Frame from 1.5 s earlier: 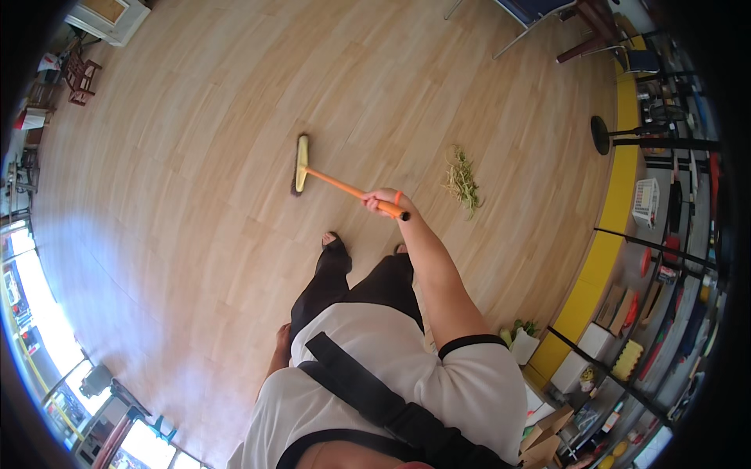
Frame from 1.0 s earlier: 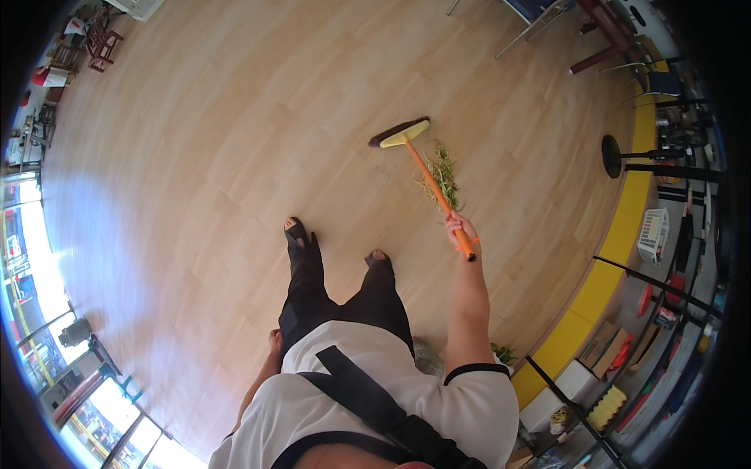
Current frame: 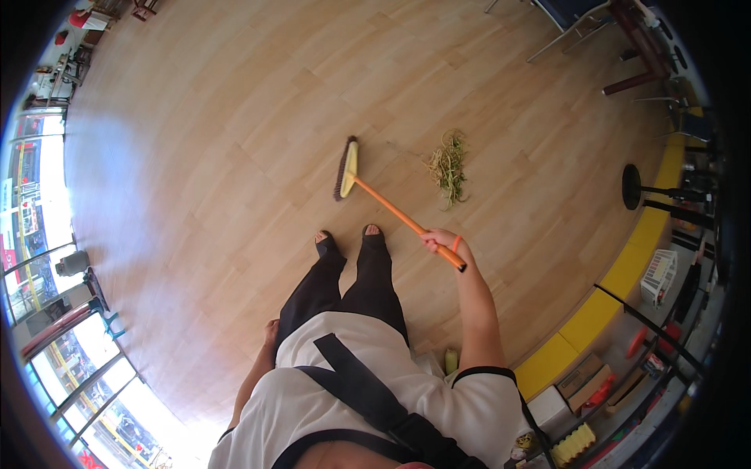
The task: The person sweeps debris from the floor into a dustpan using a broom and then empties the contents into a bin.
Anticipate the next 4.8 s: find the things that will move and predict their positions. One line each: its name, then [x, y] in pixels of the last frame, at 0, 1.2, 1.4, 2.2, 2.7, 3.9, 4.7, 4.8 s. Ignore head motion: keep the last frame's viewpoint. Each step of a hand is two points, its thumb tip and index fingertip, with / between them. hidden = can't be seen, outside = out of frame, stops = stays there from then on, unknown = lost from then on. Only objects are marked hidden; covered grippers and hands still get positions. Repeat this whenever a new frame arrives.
broom with orange handle and yellow head: [387, 204] [305, 289] [316, 290] [468, 246] [399, 274] [412, 318] [448, 323] [441, 340]
left hand: [277, 319]/[280, 320] [311, 353]/[314, 351] [315, 354]/[318, 352] [338, 341]/[341, 340] [323, 305]/[327, 304] [286, 240]/[289, 241] [307, 246]/[310, 249] [308, 248]/[311, 250]
right hand: [422, 236]/[426, 239] [324, 302]/[327, 302] [346, 305]/[350, 307] [496, 271]/[500, 264] [438, 307]/[439, 305] [414, 319]/[416, 321] [427, 353]/[426, 356] [433, 354]/[431, 357]

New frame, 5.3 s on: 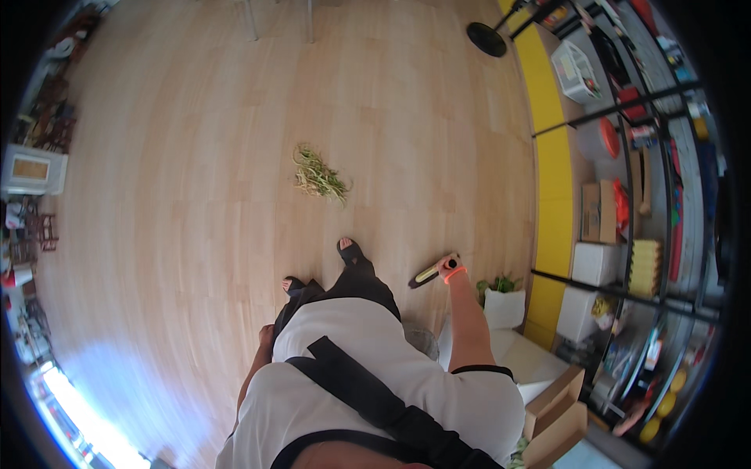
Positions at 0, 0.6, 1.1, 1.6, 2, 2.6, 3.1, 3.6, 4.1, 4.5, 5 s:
broom with orange handle and yellow head: [440, 269] [406, 179] [402, 162] [353, 175] [395, 165] [380, 185] [264, 201] [162, 267] [149, 296] [152, 314] [134, 335]
left hand: [273, 326]/[275, 325] [293, 350]/[296, 349] [298, 346]/[301, 347] [304, 367]/[307, 365] [306, 349]/[309, 348] [307, 333]/[310, 332] [277, 331]/[281, 329] [300, 346]/[302, 347] [226, 372]/[226, 367] [234, 387]/[232, 386] [181, 426]/[181, 424]
right hand: [447, 256]/[450, 257] [389, 205]/[389, 205] [438, 183]/[444, 182] [365, 204]/[369, 205] [437, 188]/[443, 187] [405, 176]/[407, 177] [264, 187]/[268, 181] [156, 246]/[160, 246] [140, 293]/[141, 292] [151, 315]/[150, 316] [138, 330]/[137, 332]

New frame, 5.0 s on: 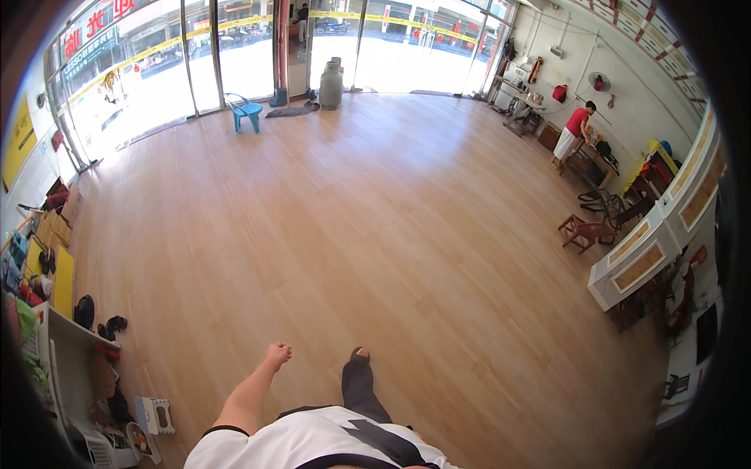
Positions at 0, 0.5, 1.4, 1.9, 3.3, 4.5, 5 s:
broom with orange handle and yellow head: [422, 396] [431, 333] [442, 222] [443, 182] [415, 125] [414, 95] [421, 84]
left hand: [288, 348]/[290, 350] [282, 330]/[286, 333] [398, 61]/[402, 64] [382, 55]/[386, 57] [395, 70]/[395, 72] [403, 60]/[402, 63] [402, 46]/[402, 43]
right hand: [418, 424]/[417, 429] [431, 329]/[430, 332] [440, 239]/[440, 238] [441, 182]/[442, 182] [415, 125]/[413, 126] [415, 94]/[415, 94] [421, 84]/[420, 84]

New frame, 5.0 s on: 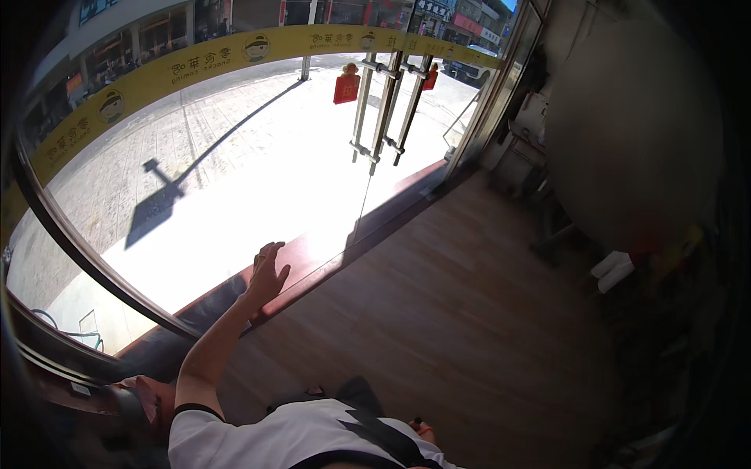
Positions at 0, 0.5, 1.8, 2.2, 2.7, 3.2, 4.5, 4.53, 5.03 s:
broom with orange handle and yellow head: [417, 423] [415, 322] [397, 302] hidden hidden hidden [444, 250] stops
glass door with metal handle and yellow stripe: [223, 152] [250, 120] [285, 163] [288, 158] [313, 165] [307, 153] [350, 153] [352, 153] [344, 149]
left hand: [286, 267]/[282, 245] [326, 99]/[335, 79] [353, 104]/[360, 93] [360, 128]/[369, 117] [352, 153]/[361, 140] [338, 156]/[346, 142] [368, 157]/[375, 143] [369, 157]/[377, 142] [355, 153]/[357, 140]
right hand: [416, 425]/[414, 426] [401, 324]/[400, 326] [383, 310]/[383, 310] [392, 287]/[393, 287] [403, 270]/[405, 270] [409, 263]/[410, 262] [441, 254]/[443, 254] stops

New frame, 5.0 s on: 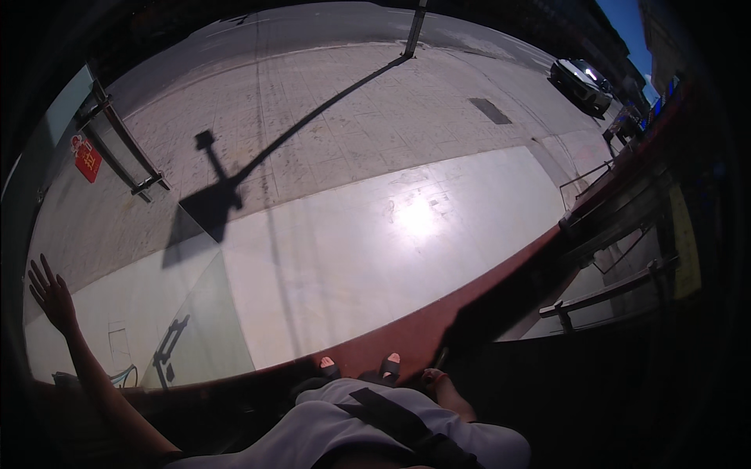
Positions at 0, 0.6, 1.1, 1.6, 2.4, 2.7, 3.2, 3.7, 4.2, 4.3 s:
broom with orange handle and yellow head: [437, 367] [431, 370] [430, 363] [450, 348] hidden hidden hidden hidden [562, 215] [561, 214]
glass door with metal handle and yellow stripe: [94, 240] [106, 239] [586, 150] stops
left hand: [51, 282]/[40, 260] [55, 268]/[44, 254] [211, 220]/[209, 214] [337, 283]/[335, 285] [479, 190]/[477, 193] [477, 193]/[475, 195] [497, 170]/[496, 171] [555, 173]/[554, 175] [589, 188]/[587, 191] [591, 190]/[589, 193]
right hand: [426, 373]/[429, 374] [408, 372]/[411, 374] [415, 374]/[416, 377] [436, 357]/[435, 360] [505, 273]/[502, 271] [525, 251]/[522, 249] [545, 228]/[543, 227] [549, 224]/[548, 222] [556, 205]/[555, 203] [555, 204]/[554, 202]

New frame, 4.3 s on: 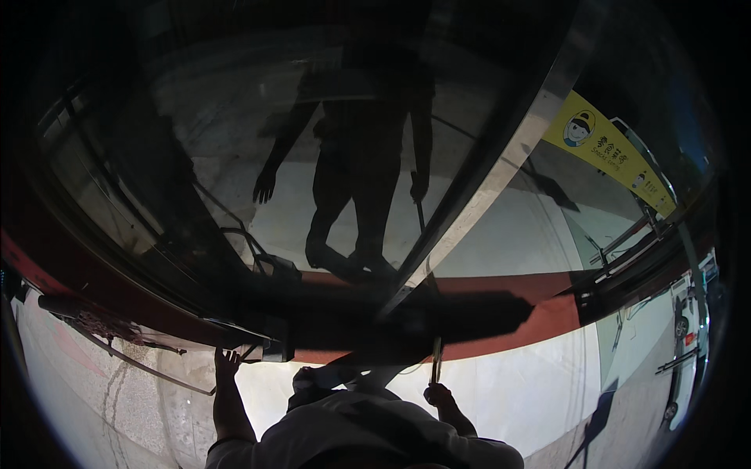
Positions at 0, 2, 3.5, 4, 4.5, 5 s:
broom with orange handle and yellow head: [435, 367] [421, 462] [559, 443] [586, 393] [620, 315] [621, 260]
long-handled metal dustpan: [271, 339] [257, 340] [584, 359] [609, 336] [601, 284] [575, 255]
left hand: [223, 346]/[224, 345] [236, 323]/[239, 323] [602, 346]/[599, 347] [629, 316]/[627, 319] [623, 273]/[622, 278] [589, 249]/[590, 253]
right hand: [434, 389]/[432, 393] outside [562, 441]/[563, 443] [591, 394]/[592, 396] [621, 328]/[620, 330] [625, 269]/[626, 270]

